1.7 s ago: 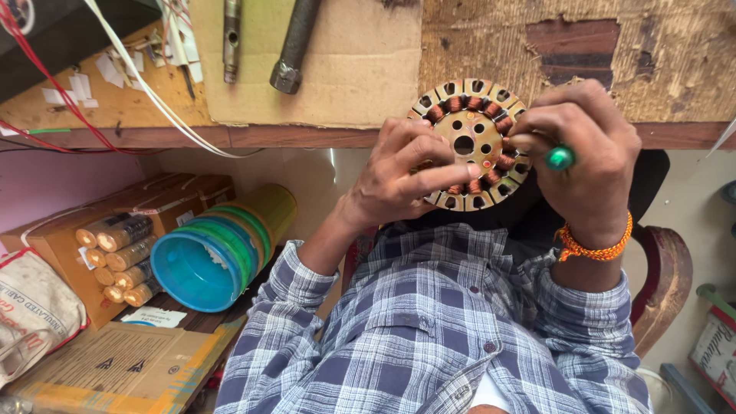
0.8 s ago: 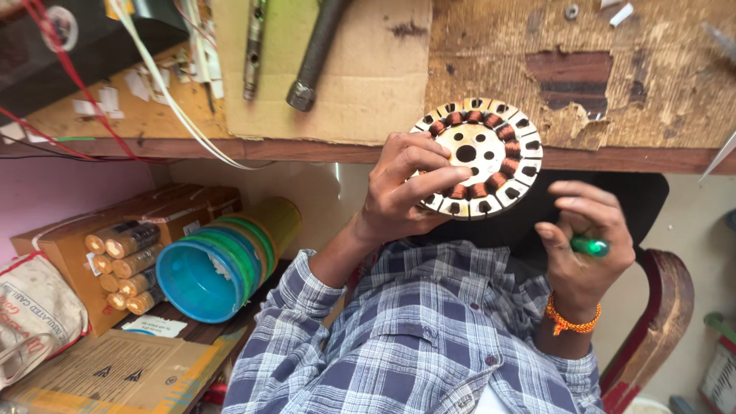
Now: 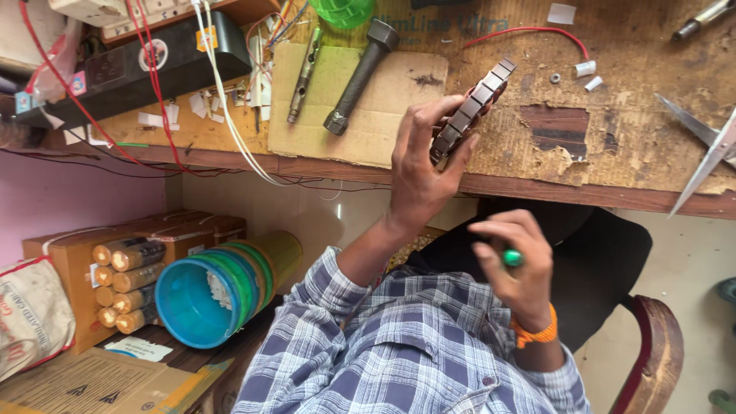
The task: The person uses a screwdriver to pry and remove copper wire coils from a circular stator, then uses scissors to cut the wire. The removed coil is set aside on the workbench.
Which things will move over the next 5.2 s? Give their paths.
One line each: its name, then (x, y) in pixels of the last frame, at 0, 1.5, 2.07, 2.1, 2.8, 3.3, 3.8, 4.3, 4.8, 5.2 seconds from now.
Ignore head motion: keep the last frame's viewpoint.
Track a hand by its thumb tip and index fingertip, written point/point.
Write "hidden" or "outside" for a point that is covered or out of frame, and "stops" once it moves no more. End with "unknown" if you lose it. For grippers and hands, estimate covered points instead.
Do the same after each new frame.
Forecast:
circular stator with copper coils: (473, 110) (477, 180) (489, 174) (491, 174) (486, 178) (464, 189) (465, 201) (468, 205) (464, 200) (457, 198)
green-handled screwdriver: (509, 256) (574, 207) (560, 231) (558, 232) (626, 263) (526, 210) (520, 220) (521, 241) (513, 238) (508, 245)
left hand: (479, 135)/(456, 94) (446, 193)/(463, 167) (467, 185)/(485, 134) (466, 186)/(482, 136) (461, 185)/(478, 160) (428, 216)/(452, 132) (462, 226)/(459, 171) (461, 226)/(452, 203) (457, 215)/(445, 194) (454, 213)/(441, 184)
right hand: (476, 243)/(478, 227) (540, 205)/(674, 191) (546, 223)/(605, 244) (545, 225)/(602, 248) (620, 262)/(706, 251) (482, 198)/(503, 174) (476, 208)/(493, 186) (480, 216)/(499, 205) (472, 211)/(492, 199) (468, 224)/(496, 202)

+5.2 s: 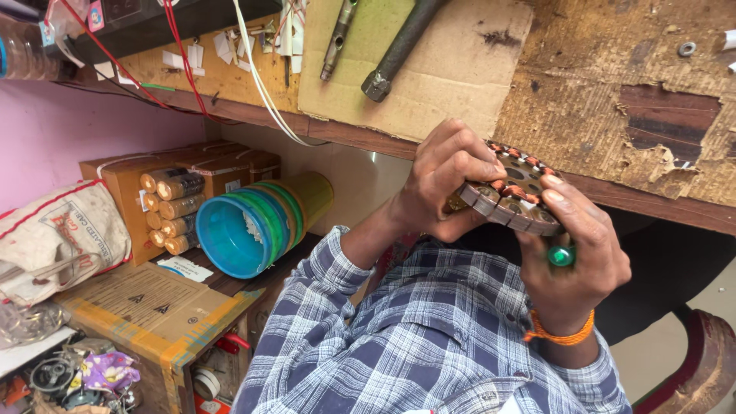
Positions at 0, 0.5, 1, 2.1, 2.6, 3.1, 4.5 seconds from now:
circular stator with copper coils: (508, 190) (509, 188) (518, 189) (515, 193) (531, 197) (525, 196) (538, 196)
green-handled screwdriver: (560, 254) (541, 276) (660, 300) (598, 273) (598, 280) (639, 252) (622, 280)
left hand: (502, 205)/(492, 173) (489, 205)/(478, 172) (498, 200)/(492, 171) (497, 207)/(489, 184) (517, 222)/(509, 190) (514, 215)/(505, 188) (528, 228)/(521, 187)
right hand: (516, 221)/(556, 200) (579, 278)/(542, 271) (653, 310)/(663, 304) (563, 278)/(622, 259) (565, 280)/(623, 269) (634, 260)/(659, 230) (601, 280)/(636, 259)

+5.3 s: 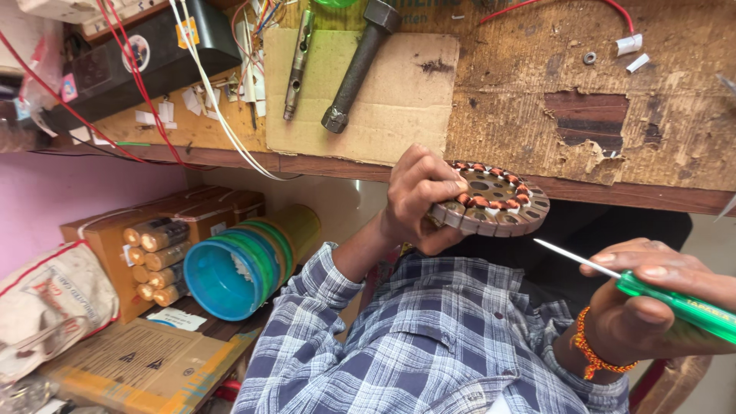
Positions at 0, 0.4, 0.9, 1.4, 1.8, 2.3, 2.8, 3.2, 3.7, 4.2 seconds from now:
circular stator with copper coils: (485, 198) (484, 201) (497, 206) (471, 190) (481, 193) (485, 188) (487, 186) (484, 187) (478, 186) (474, 183)
green-handled screwdriver: (638, 287) (647, 278) (604, 284) (652, 282) (585, 268) (554, 267) (552, 267) (546, 269) (578, 213) (543, 262)
left hand: (473, 218)/(460, 187) (469, 222)/(456, 190) (482, 228)/(473, 197) (458, 208)/(437, 185) (476, 228)/(466, 198) (480, 223)/(468, 191) (481, 218)/(474, 188) (477, 222)/(468, 190) (467, 211)/(458, 189) (457, 205)/(452, 180)
right hand: (657, 313)/(662, 266) (678, 305)/(659, 259) (604, 298)/(627, 260) (669, 306)/(674, 259) (589, 280)/(606, 252) (525, 262)/(560, 241) (529, 259)/(559, 242) (518, 264)/(549, 241) (601, 221)/(577, 204) (517, 250)/(548, 231)

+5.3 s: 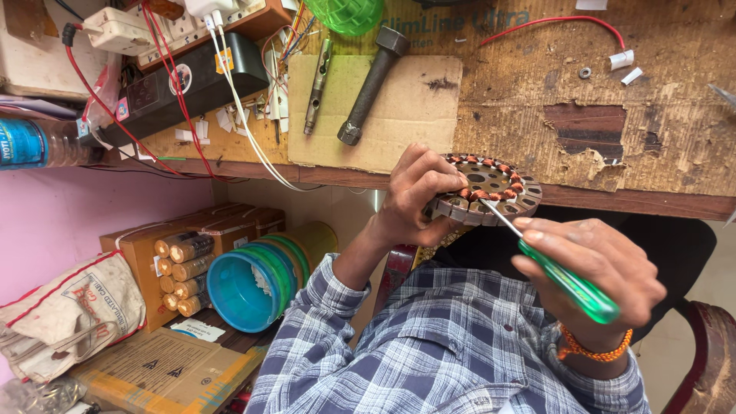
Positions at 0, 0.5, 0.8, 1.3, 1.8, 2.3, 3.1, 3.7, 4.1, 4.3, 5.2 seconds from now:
green-handled screwdriver: (536, 254) (538, 273) (563, 271) (568, 272) (546, 259) (532, 242) (545, 240) (636, 255) (624, 255) (623, 255) (618, 264)
left hand: (470, 213)/(458, 184) (474, 218)/(462, 195) (476, 213)/(464, 184) (477, 218)/(463, 186) (480, 222)/(469, 190) (480, 224)/(469, 191) (457, 211)/(450, 190) (459, 204)/(450, 171) (455, 211)/(446, 178) (450, 209)/(443, 180) (459, 209)/(454, 183)
right hand: (509, 244)/(531, 225) (512, 265)/(536, 244) (535, 265)/(564, 243) (543, 270)/(576, 241) (518, 248)/(547, 227) (501, 235)/(519, 214) (531, 239)/(545, 216) (651, 275)/(640, 248) (644, 275)/(632, 251) (643, 272)/(626, 252) (641, 283)/(627, 256)

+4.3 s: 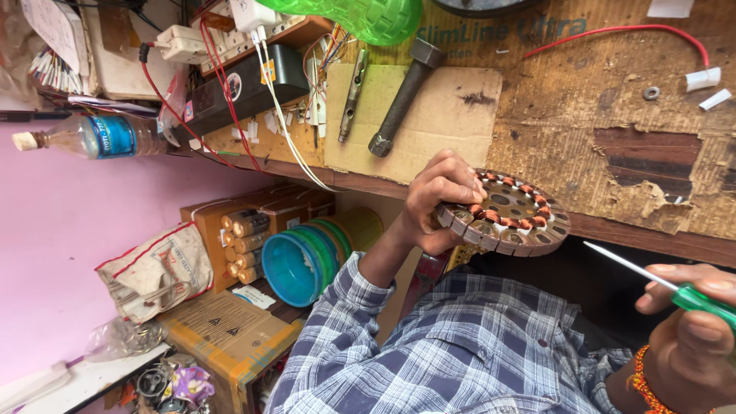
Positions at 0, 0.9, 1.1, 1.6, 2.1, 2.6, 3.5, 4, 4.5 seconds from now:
circular stator with copper coils: (503, 213) (513, 215) (515, 217) (524, 221) (522, 218) (559, 158) (481, 115) (504, 121) (537, 152)
green-handled screwdriver: (688, 298) (676, 309) (649, 313) (648, 319) (632, 315) (541, 270) hidden hidden hidden
left hand: (479, 229)/(473, 198) (488, 229)/(485, 202) (491, 228)/(487, 204) (501, 247)/(499, 216) (500, 246)/(511, 209) (521, 231)/(527, 163) (478, 121)/(462, 85) (519, 118)/(495, 74) (533, 167)/(523, 133)
right hand: (710, 322)/(694, 294) (700, 338)/(691, 301) (659, 327)/(669, 294) (656, 326)/(673, 296) (613, 332)/(635, 294) (516, 245)/(531, 223) unknown

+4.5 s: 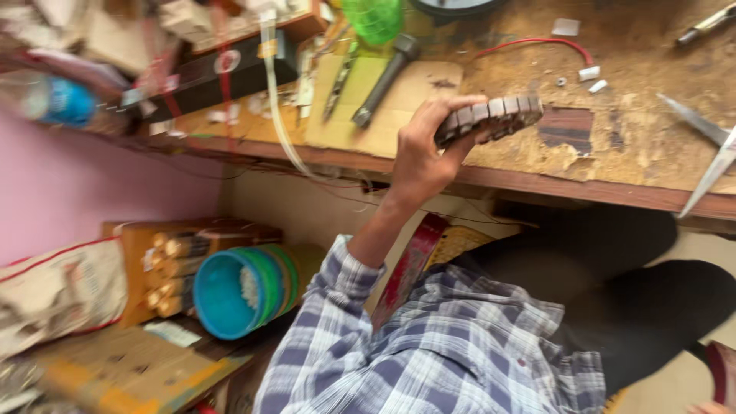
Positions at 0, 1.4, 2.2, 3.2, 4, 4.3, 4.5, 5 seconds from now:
circular stator with copper coils: (489, 120) (496, 151) (493, 143) (492, 135) (494, 136) (495, 145) (499, 173) (501, 212)
green-handled screwdriver: hidden (532, 205) (563, 225) (714, 257) (672, 324) (649, 289) (682, 299) (650, 317)
left hand: (485, 137)/(480, 100) (476, 169)/(491, 139) (472, 165)/(482, 130) (479, 144)/(483, 118) (488, 151)/(487, 115) (488, 166)/(488, 128) (489, 186)/(491, 154) (490, 247)/(502, 249)
right hand: outside (529, 197)/(539, 190) (575, 221)/(569, 219) (617, 300)/(733, 263) (635, 275)/(639, 266) (661, 319)/(657, 280) (696, 329)/(678, 278) (665, 351)/(659, 311)

